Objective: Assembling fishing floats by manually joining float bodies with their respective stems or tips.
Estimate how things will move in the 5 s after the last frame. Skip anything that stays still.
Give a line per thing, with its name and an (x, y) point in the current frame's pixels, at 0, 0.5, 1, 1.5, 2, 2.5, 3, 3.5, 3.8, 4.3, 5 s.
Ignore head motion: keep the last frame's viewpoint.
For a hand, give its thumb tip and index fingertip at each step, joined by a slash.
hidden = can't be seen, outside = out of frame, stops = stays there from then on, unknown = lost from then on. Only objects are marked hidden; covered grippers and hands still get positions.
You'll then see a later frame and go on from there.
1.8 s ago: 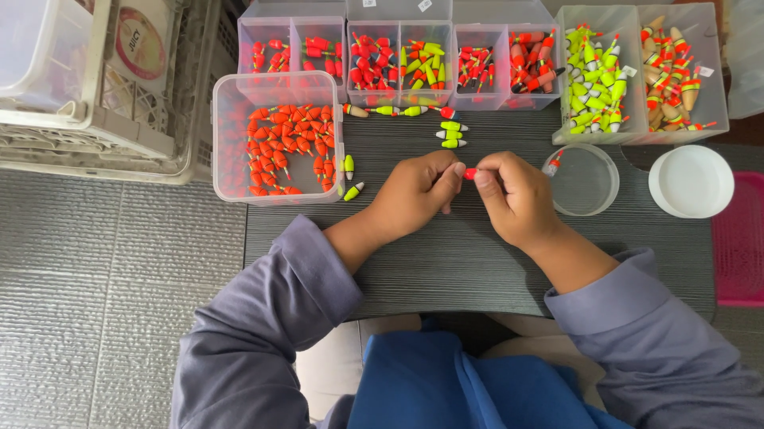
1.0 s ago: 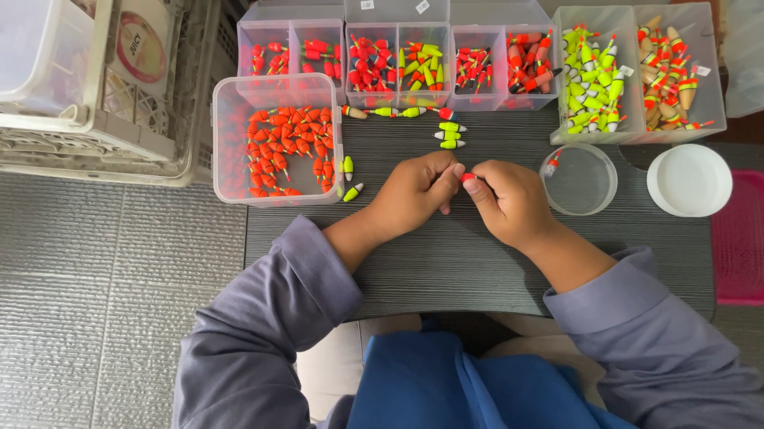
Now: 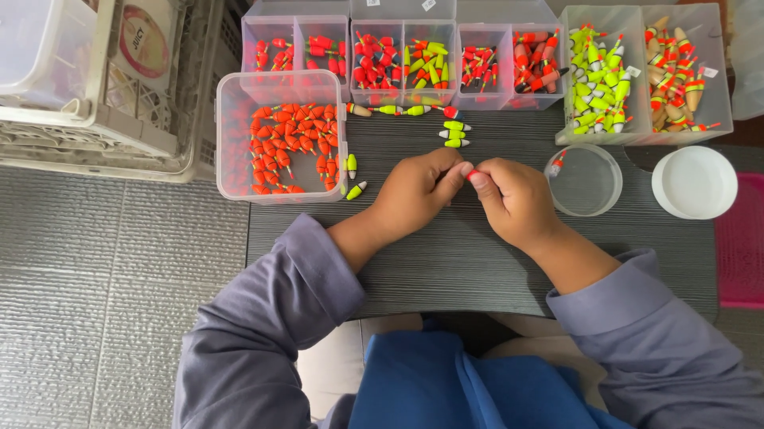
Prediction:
red fishing float: (473, 174) (399, 39) hidden hidden hidden hidden hidden hidden hidden hidden hidden
yellow and white fishing float: (417, 110) (417, 110) (412, 109) (470, 136) (475, 168) (475, 175) stops
left hand: (465, 165)/(461, 181) (471, 197)/(457, 195) (469, 200)/(462, 198) (478, 202)/(470, 170) (459, 160)/(463, 177) (466, 166)/(464, 181) stops
right hand: (476, 172)/(475, 177) (410, 43)/(424, 29) (419, 126)/(418, 106) (469, 145)/(477, 129) (480, 172)/(481, 159) (485, 167)/(480, 181) (474, 178)/(474, 174) (473, 176)/(476, 162) (474, 176)/(478, 168) (476, 175)/(483, 168) (471, 181)/(480, 167)

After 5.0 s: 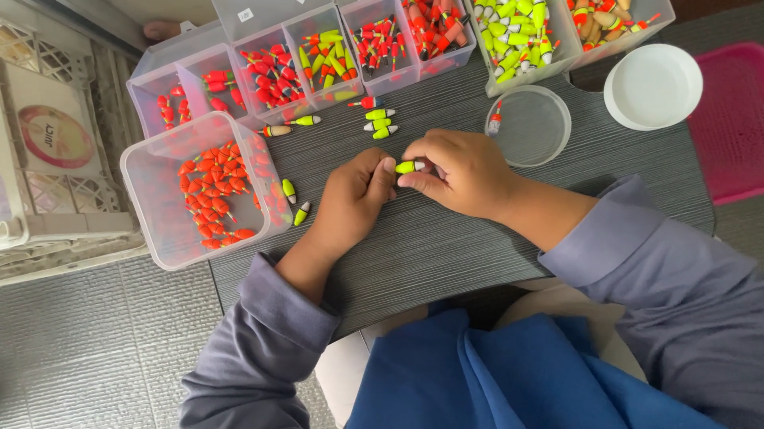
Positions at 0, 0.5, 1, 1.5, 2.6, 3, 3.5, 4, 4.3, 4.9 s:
yellow and white fishing float: (408, 167) (409, 168) (408, 169) (407, 165) (407, 170) (405, 167) (467, 103) (547, 21) stops
left hand: (389, 158)/(397, 181) (387, 157)/(396, 182) (386, 156)/(395, 179) (386, 155)/(393, 179) (394, 160)/(399, 181) (386, 153)/(395, 176) (390, 160)/(389, 174) (364, 151)/(367, 138) (467, 280)/(473, 281) (484, 328)/(492, 335)
right hand: (400, 175)/(406, 157) (399, 177)/(401, 157) (402, 178)/(403, 153) (402, 175)/(404, 150) (409, 167)/(423, 174) (404, 170)/(412, 170) (523, 37)/outside (392, 137)/(382, 120) (377, 159)/(369, 141) (306, 152)/(283, 124)

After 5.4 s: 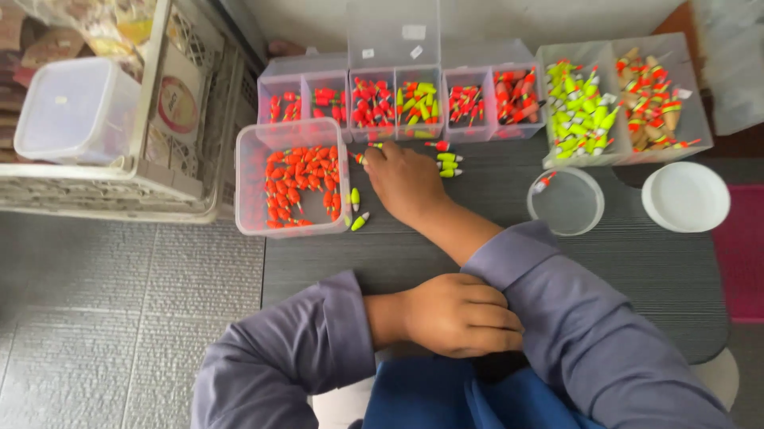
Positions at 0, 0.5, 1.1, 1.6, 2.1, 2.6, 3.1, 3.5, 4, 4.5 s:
wooden float with red tip: (362, 158) (453, 186) (458, 182) (462, 181) (459, 181) (465, 185) (464, 186) (455, 184) stops
left hand: (499, 347)/(524, 341) (448, 186)/(446, 170) (442, 177)/(446, 188) (444, 180)/(450, 189) (440, 175)/(447, 188) (445, 180)/(450, 195) (444, 181)/(449, 198) (440, 175)/(445, 196) stops
right hand: (369, 166)/(378, 165) (456, 199)/(460, 184) (463, 186)/(466, 174) (461, 185)/(459, 183) (458, 185)/(461, 178) (460, 189)/(464, 175) (463, 186)/(464, 186) (461, 184)/(460, 184) stops

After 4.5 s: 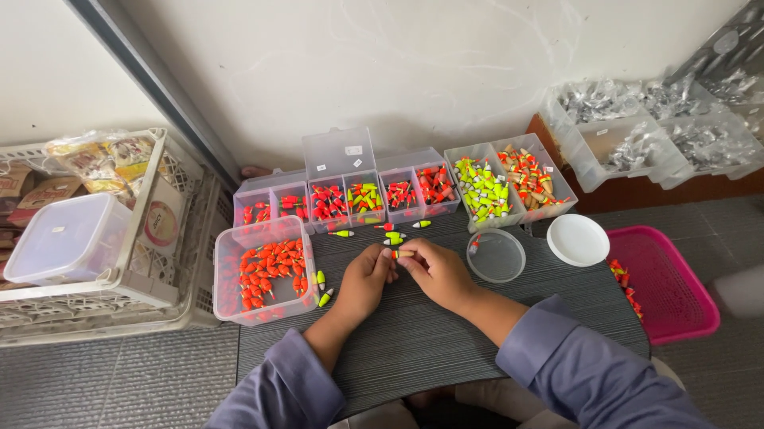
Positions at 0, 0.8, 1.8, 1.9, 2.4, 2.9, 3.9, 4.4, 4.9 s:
wooden float with red tip: (402, 254) (401, 259) (400, 260) (401, 260) (457, 200) hidden hidden hidden hidden
red and navy fishing float: (388, 226) (388, 226) (388, 226) (388, 226) (388, 226) (388, 226) (382, 247) stops
left hand: (386, 249)/(396, 268) (391, 251)/(397, 274) (390, 253)/(396, 273) (390, 254)/(397, 273) (398, 261)/(400, 265) (407, 273)/(406, 276) (371, 247)/(377, 247) (372, 248)/(383, 256) (374, 247)/(384, 256)
right hand: (402, 256)/(402, 251) (409, 254)/(409, 260) (404, 254)/(408, 263) (405, 253)/(409, 266) (460, 204)/(466, 204) (418, 232)/(416, 223) (381, 247)/(376, 238) (383, 242)/(385, 241) (385, 239)/(385, 239)

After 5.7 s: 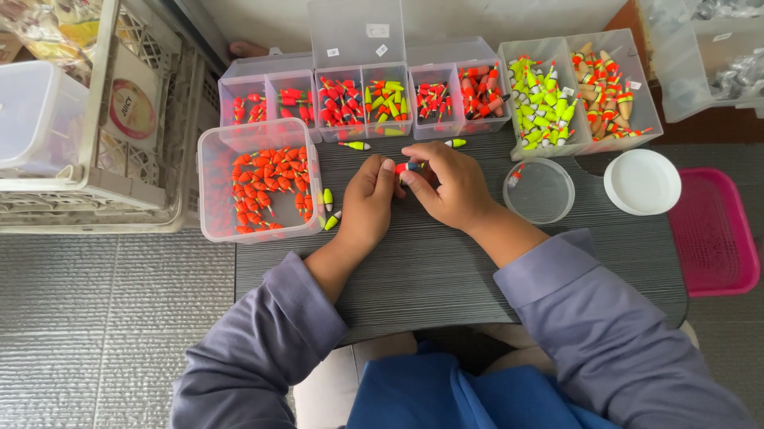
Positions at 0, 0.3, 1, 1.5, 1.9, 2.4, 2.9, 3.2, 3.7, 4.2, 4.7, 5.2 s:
red and navy fishing float: (403, 168) (407, 170) (407, 170) (407, 169) (405, 173) (405, 172) (405, 171) (403, 170) (403, 169) (368, 95) hidden hidden
yellow and white float with stem: (357, 145) (357, 145) (357, 145) (357, 145) (357, 145) (357, 145) (357, 145) (357, 145) (357, 145) (357, 145) (391, 162) (431, 182)
left hand: (385, 162)/(400, 182) (390, 163)/(403, 184) (390, 163)/(404, 182) (389, 162)/(402, 184) (390, 163)/(402, 186) (390, 161)/(402, 186) (389, 161)/(402, 187) (386, 159)/(400, 184) (387, 159)/(400, 185) (427, 194)/(423, 197) (435, 218)/(428, 200) (444, 221)/(430, 184)
right hand: (405, 171)/(405, 151) (408, 171)/(409, 163) (404, 173)/(408, 158) (405, 171)/(408, 159) (406, 171)/(408, 170) (407, 170)/(409, 168) (406, 171)/(410, 167) (403, 174)/(403, 162) (404, 175)/(401, 161) (367, 103)/(370, 84) (351, 154)/(358, 145) (441, 183)/(441, 177)

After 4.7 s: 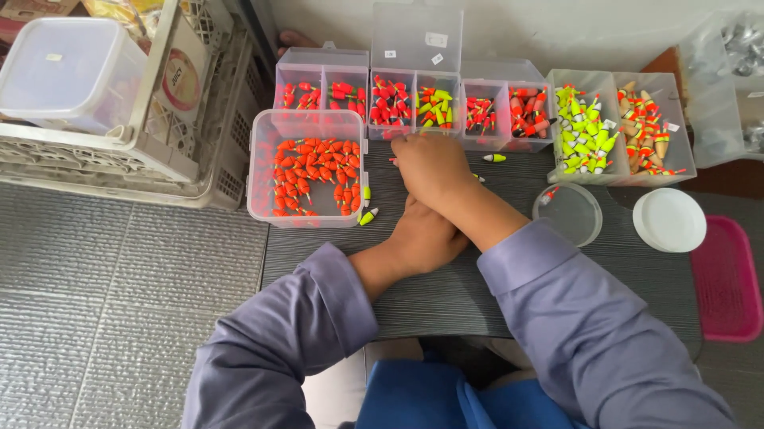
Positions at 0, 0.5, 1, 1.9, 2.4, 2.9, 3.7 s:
yellow and white float with stem: (435, 168) (476, 192) (472, 200) (472, 198) stops
left hand: (475, 227)/(468, 210) (482, 232)/(472, 194) (470, 208)/(470, 202) (467, 184)/(475, 206) (466, 183)/(480, 193) (468, 187)/(477, 188) (468, 198)/(469, 188)
right hand: (395, 155)/(401, 147) (486, 194)/(487, 189) (486, 195)/(483, 209) (486, 191)/(488, 210) (486, 184)/(486, 208) stops

